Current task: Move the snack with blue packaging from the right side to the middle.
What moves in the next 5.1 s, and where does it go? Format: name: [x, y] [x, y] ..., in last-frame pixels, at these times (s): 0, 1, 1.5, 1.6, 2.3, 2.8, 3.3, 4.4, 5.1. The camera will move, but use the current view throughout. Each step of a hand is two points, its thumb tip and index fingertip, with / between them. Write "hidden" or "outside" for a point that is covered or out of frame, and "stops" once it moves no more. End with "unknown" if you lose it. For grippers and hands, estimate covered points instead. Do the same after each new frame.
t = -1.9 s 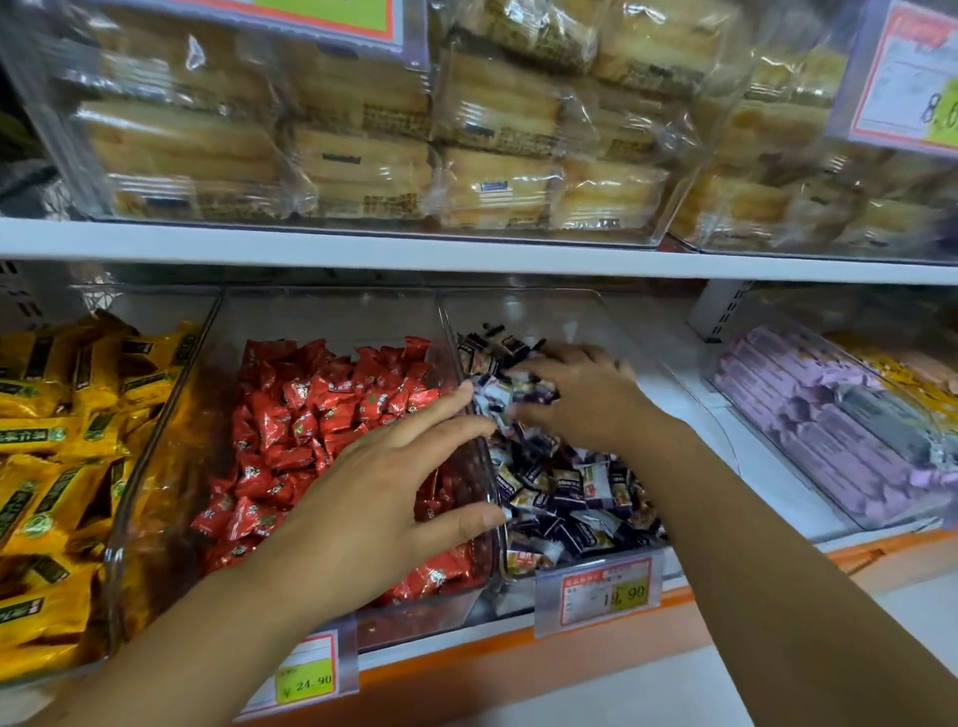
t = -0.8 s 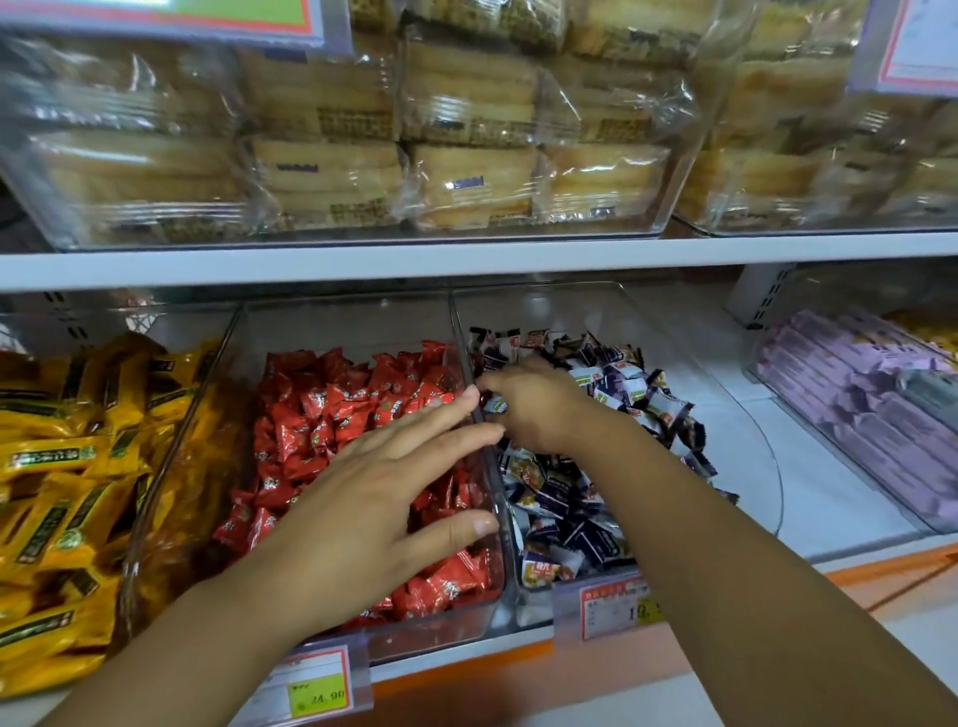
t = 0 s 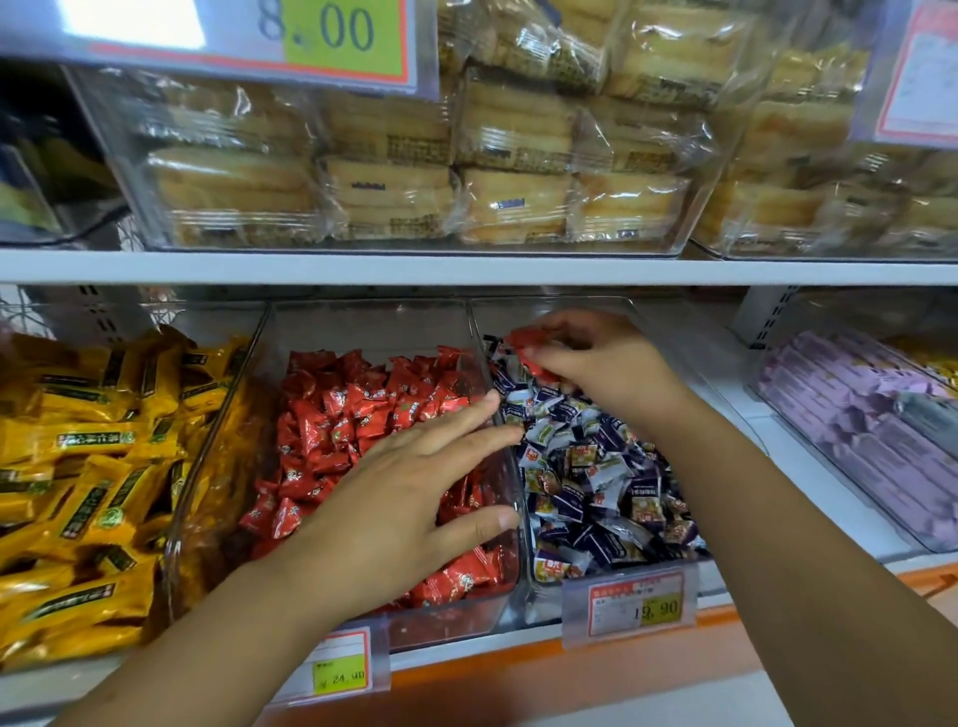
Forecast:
red wrapped candy: hidden hidden [519, 426] [519, 426] [517, 426] [516, 426] [530, 343] hidden hidden
red wrapped candy: hidden hidden hidden hidden hidden hidden hidden [504, 410] [554, 368]
right hand: [522, 345]/[519, 334] [518, 441]/[508, 404] [524, 410]/[514, 411] [522, 425]/[510, 410] [519, 436]/[517, 421] [519, 421]/[530, 420] [533, 341]/[534, 339] [497, 436]/[495, 383] [549, 360]/[559, 359]

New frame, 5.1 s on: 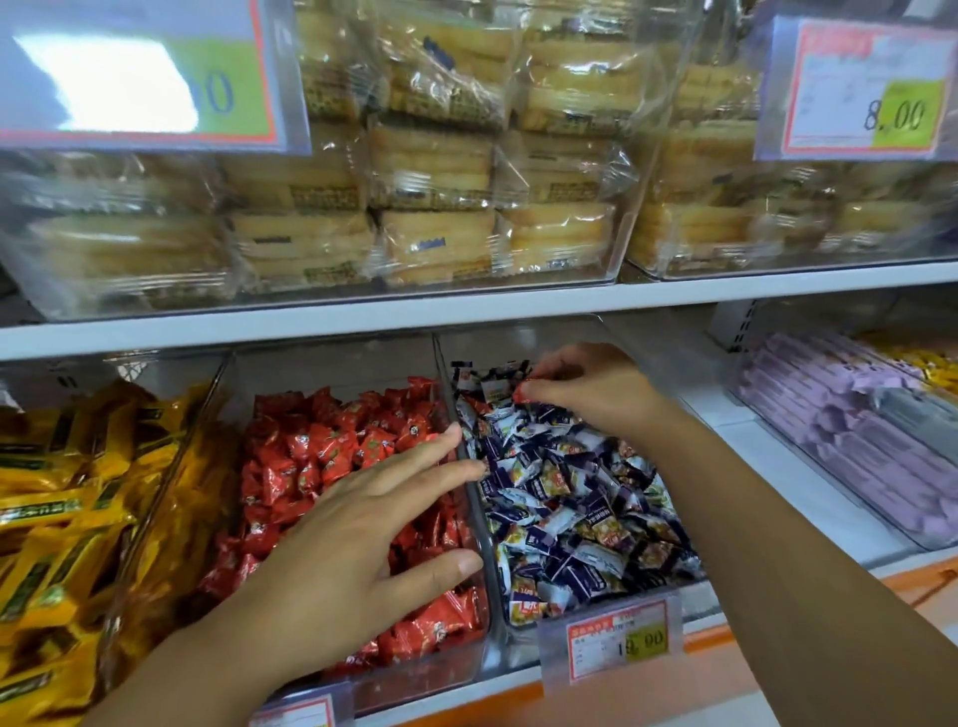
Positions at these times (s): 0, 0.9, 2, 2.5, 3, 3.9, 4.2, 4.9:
red wrapped candy: [477, 406] [470, 416] [419, 416] hidden hidden hidden hidden hidden
red wrapped candy: hidden hidden hidden hidden [514, 508] [356, 374] hidden hidden
right hand: [516, 386]/[527, 385] [463, 423]/[456, 395] [451, 387]/[415, 340] [512, 584]/[477, 492] [542, 432]/[531, 425] [478, 403]/[463, 393] [485, 559]/[476, 509] [492, 543]/[480, 485]

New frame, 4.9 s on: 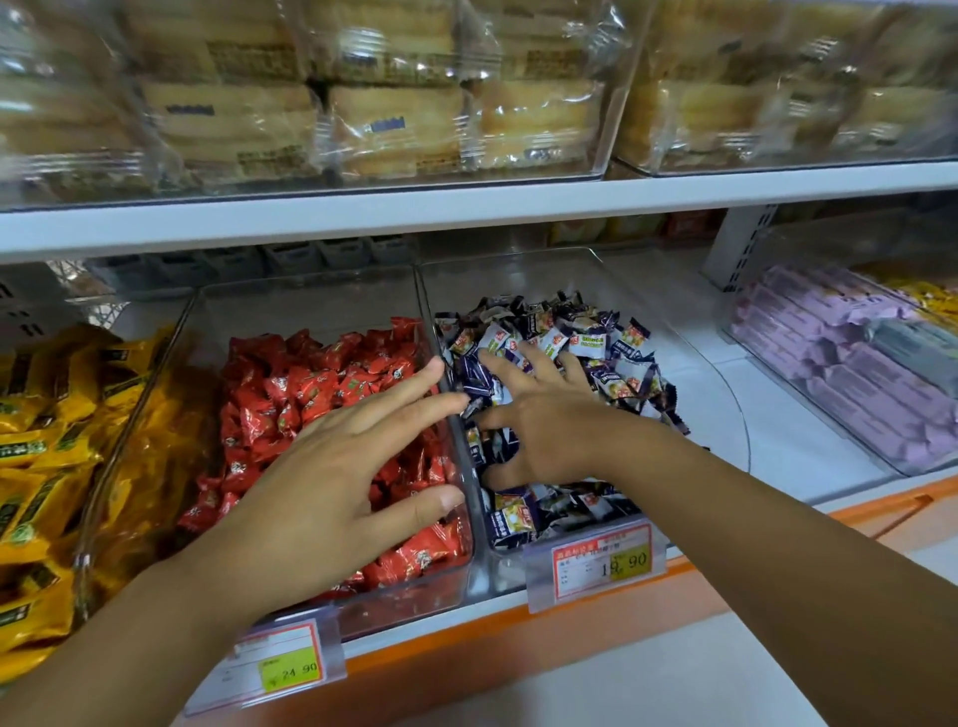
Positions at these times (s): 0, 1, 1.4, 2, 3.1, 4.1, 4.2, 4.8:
red wrapped candy: hidden hidden hidden hidden [484, 429] [451, 288] [350, 343] hidden
right hand: [481, 478]/[469, 424] [506, 373]/[499, 366] [499, 374]/[477, 361] [510, 516]/[484, 428] [528, 319]/[530, 285] [471, 299]/[458, 269] [458, 303]/[442, 273] [524, 499]/[505, 468]

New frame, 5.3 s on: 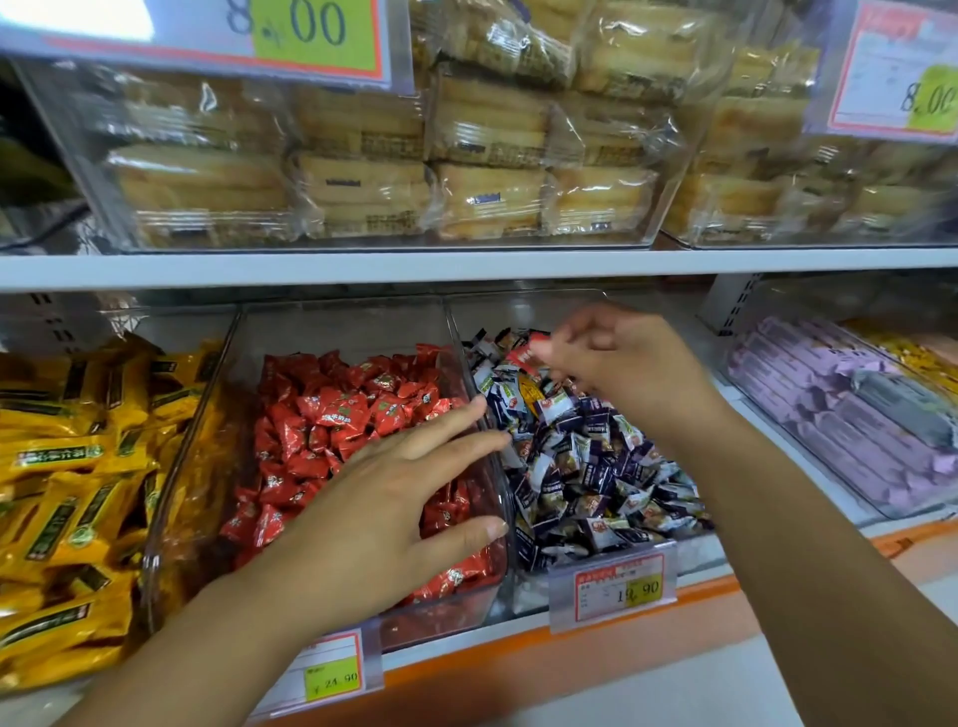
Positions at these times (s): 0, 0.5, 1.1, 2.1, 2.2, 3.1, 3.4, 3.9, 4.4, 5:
yellow snack packet: [530, 393] [523, 384] [452, 389] [464, 426] [454, 421] [453, 416] [456, 427] [386, 426] [343, 459] [384, 464]
yellow snack packet: hidden hidden hidden [629, 499] [629, 499] [564, 437] [511, 445] [436, 413] [377, 433] [409, 435]
red wrapped candy: hidden hidden hidden [602, 415] [606, 374] hidden hidden hidden hidden hidden
left hand: [509, 538]/[531, 434] [510, 492]/[523, 416] [485, 397]/[486, 400] [513, 447]/[501, 379] [503, 439]/[491, 375] [468, 414]/[486, 412] [527, 451]/[514, 413] [422, 424]/[428, 418] [413, 453]/[389, 460] [444, 461]/[408, 472]
right hand: [529, 350]/[538, 351] [522, 401]/[520, 380] [576, 485]/[568, 459] [546, 440]/[553, 406] [543, 388]/[556, 341] [556, 455]/[570, 412] [504, 460]/[487, 410] [550, 428]/[549, 387] [556, 426]/[542, 425] [580, 465]/[587, 470]

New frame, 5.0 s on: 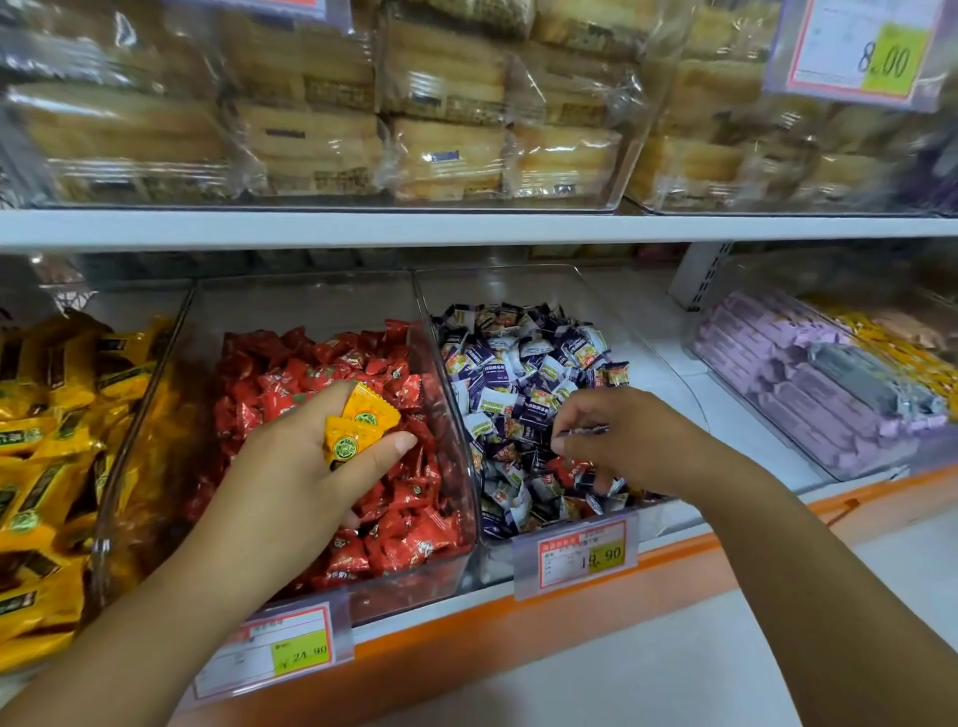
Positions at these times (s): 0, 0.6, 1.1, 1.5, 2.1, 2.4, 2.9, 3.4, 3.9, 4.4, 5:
yellow snack packet: [347, 441] [311, 455] [328, 461] [332, 476] [361, 467] [341, 472] [379, 481] [383, 480] [389, 470] [363, 470] [375, 468]
yellow snack packet: [371, 409] [332, 422] [349, 431] [358, 446] [388, 437] [366, 442] [405, 453] [410, 449] [414, 440] [387, 440] [399, 438]
yellow snack packet: hidden hidden hidden hidden [620, 488] [620, 488] [606, 475] [594, 464] [584, 454] [492, 384] [529, 388]
red wrapped candy: [566, 471] [566, 471] [527, 429] hidden hidden hidden hidden hidden hidden hidden hidden
red wrapped candy: hidden hidden hidden [574, 512] [540, 460] hidden hidden hidden hidden hidden hidden
left hand: [409, 436]/[373, 449] [373, 446]/[337, 462] [389, 459]/[348, 470] [394, 480]/[352, 487] [423, 471]/[382, 476] [403, 475]/[368, 478] [445, 486]/[403, 485] [445, 488]/[408, 487] [449, 476]/[407, 479] [425, 479]/[390, 475] [439, 474]/[397, 481]
right hand: [548, 439]/[555, 443] [540, 410]/[532, 394] [531, 434]/[553, 442] [575, 496]/[585, 510] [542, 458]/[529, 437] [484, 351]/[461, 330] [583, 510]/[559, 447] [578, 510]/[553, 435] [554, 432]/[551, 410] [533, 344]/[535, 283] [528, 417]/[539, 408]

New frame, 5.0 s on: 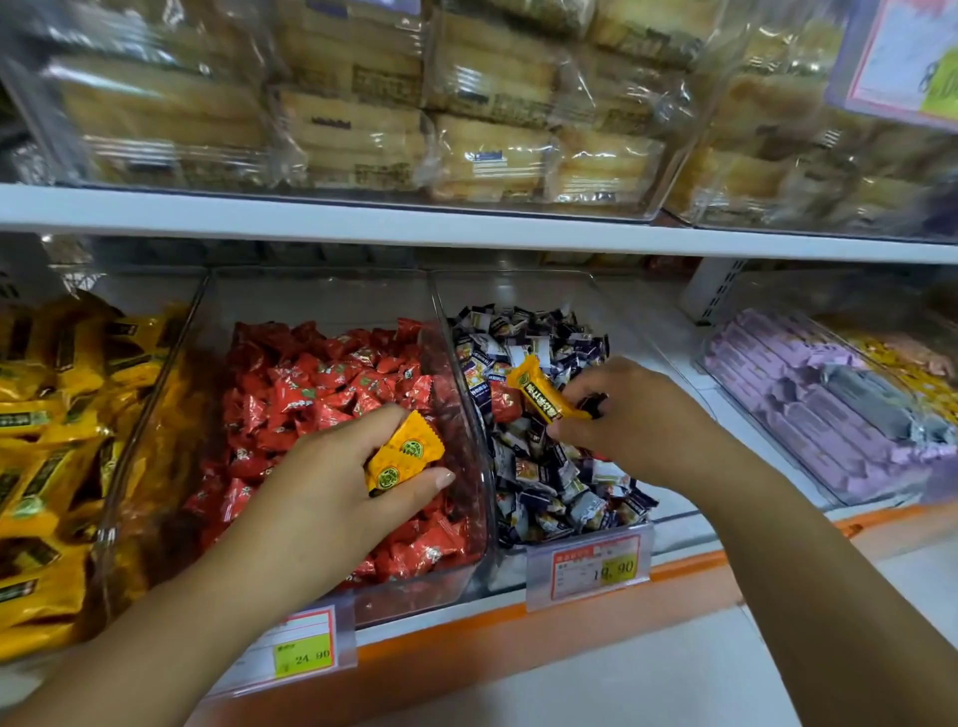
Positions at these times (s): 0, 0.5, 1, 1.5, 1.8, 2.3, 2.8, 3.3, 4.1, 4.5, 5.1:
yellow snack packet: [389, 469] [359, 448] [347, 444] [192, 441] outside hidden hidden hidden hidden hidden hidden
yellow snack packet: [416, 441] [385, 410] [363, 406] [225, 381] outside hidden hidden hidden hidden hidden hidden
yellow snack packet: [545, 394] [452, 429] [404, 407] [269, 368] hidden hidden hidden hidden hidden hidden hidden
left hand: [455, 479]/[410, 484] [442, 482]/[432, 374] [408, 435]/[387, 430] [271, 400]/[267, 403] [39, 325]/outside [102, 397]/[63, 313] [423, 448]/[421, 346] [515, 482]/[511, 380] [488, 541]/[499, 422] [475, 531]/[494, 424] [483, 539]/[497, 431]
right hand: [542, 424]/[553, 415] [474, 432]/[456, 418] [495, 425]/[489, 387] [430, 390]/[409, 353] [442, 401]/[413, 377] [397, 396]/[363, 377] [597, 461]/[575, 430] [586, 444]/[586, 445] [505, 366]/[493, 354] [544, 476]/[518, 436] [499, 529]/[486, 490]

